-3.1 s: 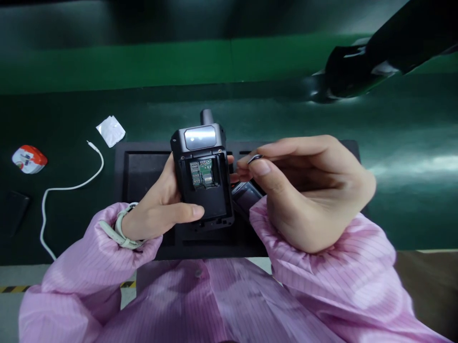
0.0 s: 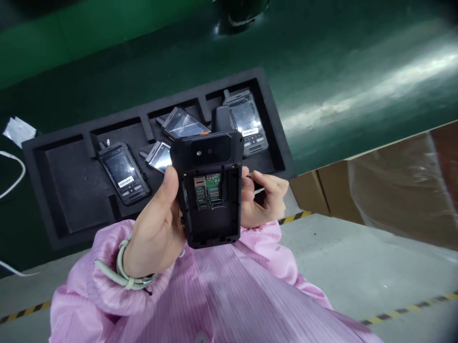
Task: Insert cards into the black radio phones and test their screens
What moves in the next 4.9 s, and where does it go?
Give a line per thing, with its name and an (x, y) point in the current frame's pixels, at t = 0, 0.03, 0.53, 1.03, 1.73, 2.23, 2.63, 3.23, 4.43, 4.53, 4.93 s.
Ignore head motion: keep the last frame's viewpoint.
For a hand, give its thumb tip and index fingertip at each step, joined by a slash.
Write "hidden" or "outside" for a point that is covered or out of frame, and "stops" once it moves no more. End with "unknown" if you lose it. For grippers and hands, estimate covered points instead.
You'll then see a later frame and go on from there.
black radio phone: (210, 189) (209, 189) (208, 185) (206, 183) (198, 168) (191, 159) (190, 160) (194, 159) stops
small black memory card: hidden hidden hidden (245, 176) (262, 171) (201, 149) (193, 153) (185, 159) (186, 163) stops
left hand: (165, 158)/(211, 151) (164, 158)/(209, 152) (161, 154)/(210, 149) (170, 149)/(226, 153) (163, 145)/(199, 137) (165, 143)/(172, 124) (165, 143)/(171, 125) (161, 143)/(171, 127) (168, 147)/(187, 133) (168, 148)/(187, 134) (159, 153)/(184, 136)

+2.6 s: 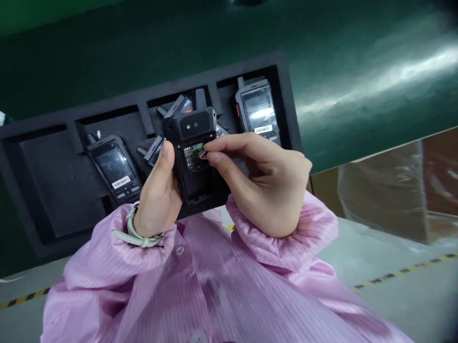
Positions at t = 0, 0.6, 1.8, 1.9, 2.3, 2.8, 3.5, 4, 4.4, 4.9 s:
small black memory card: (203, 154) (192, 161) (193, 165) stops
left hand: (167, 139)/(173, 116) (163, 139)/(173, 118) (170, 143)/(192, 127) (170, 144)/(191, 127) (159, 150)/(187, 129) (170, 143)/(190, 129) (171, 144)/(196, 129) stops
right hand: (212, 153)/(204, 156) (201, 155)/(193, 161) (210, 192)/(194, 169) (205, 192)/(192, 167) (203, 196)/(196, 170) (205, 195)/(196, 169) (198, 197)/(191, 170) (209, 200)/(199, 173) (205, 197)/(198, 171) (210, 208)/(198, 184)

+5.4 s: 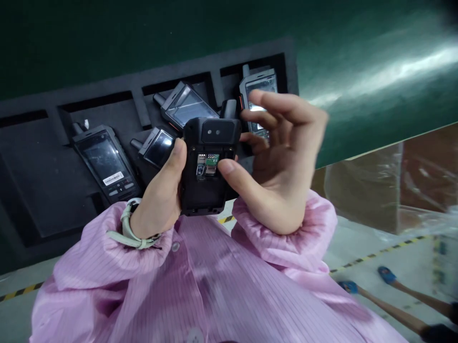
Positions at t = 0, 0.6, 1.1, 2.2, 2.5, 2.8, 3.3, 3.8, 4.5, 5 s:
black radio phone: (209, 166) (210, 164) (209, 163) (210, 163) (210, 163) (208, 163) (208, 162) (209, 162) (197, 162) (44, 218)
left hand: (180, 139)/(207, 123) (174, 140)/(208, 117) (166, 137)/(209, 114) (175, 142)/(197, 115) (186, 134)/(208, 111) (164, 132)/(194, 118) (169, 138)/(195, 116) (177, 139)/(196, 112) (168, 131)/(204, 138) (31, 215)/(44, 193)
right hand: (220, 169)/(256, 97) (198, 173)/(218, 93) (201, 174)/(219, 88) (204, 168)/(222, 94) (203, 170)/(223, 92) (211, 187)/(247, 84) (202, 177)/(235, 88) (201, 172)/(229, 92) (247, 154)/(246, 85) (169, 192)/(156, 172)

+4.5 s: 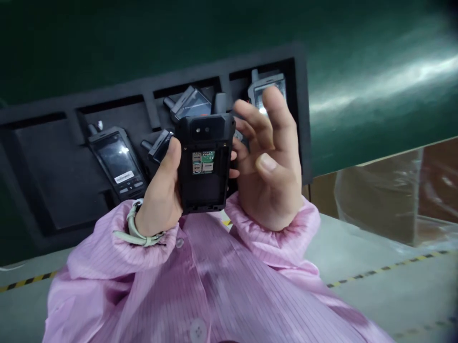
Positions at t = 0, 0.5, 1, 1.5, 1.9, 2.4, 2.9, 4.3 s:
black radio phone: (205, 163) (61, 210) (67, 193) (67, 198) (68, 202) (68, 207) (51, 195) (76, 167)
left hand: (179, 133)/(212, 140) (51, 207)/(61, 187) (64, 200)/(62, 172) (85, 204)/(80, 196) (85, 204)/(85, 211) (45, 205)/(50, 180) (13, 187)/(33, 136) (56, 169)/(72, 134)
right hand: (254, 157)/(255, 91) (177, 191)/(166, 171) outside outside outside outside (59, 131)/(91, 131) (110, 198)/(106, 200)

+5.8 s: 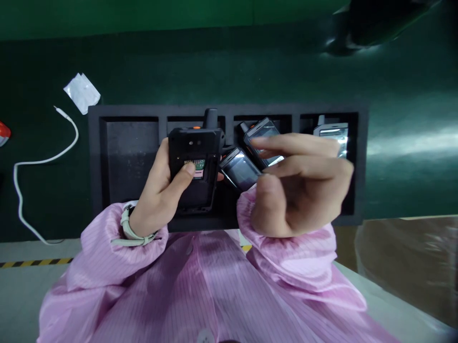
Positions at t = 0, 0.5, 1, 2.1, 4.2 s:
black radio phone: (195, 170) (192, 164) (188, 165) (48, 250) (128, 199)
small white SIM card: (199, 174) hidden hidden (126, 170) (129, 165)
left hand: (198, 163)/(197, 140) (174, 153)/(196, 127) (174, 151)/(189, 130) outside/(44, 216) unknown
right hand: (222, 189)/(226, 172) (204, 190)/(196, 197) (196, 191)/(187, 194) (133, 162)/(126, 158) (144, 215)/(134, 181)

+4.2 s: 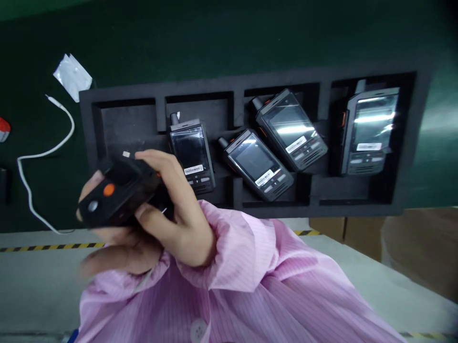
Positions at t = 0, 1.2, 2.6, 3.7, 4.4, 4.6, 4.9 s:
black radio phone: (120, 192) (148, 179) (158, 175) (165, 176) (164, 180) stops
right hand: (139, 208)/(125, 172) (145, 178)/(149, 156) (155, 181)/(154, 163) (180, 177)/(157, 159) (170, 181)/(159, 157) (162, 178)/(163, 151) (155, 180)/(159, 151)

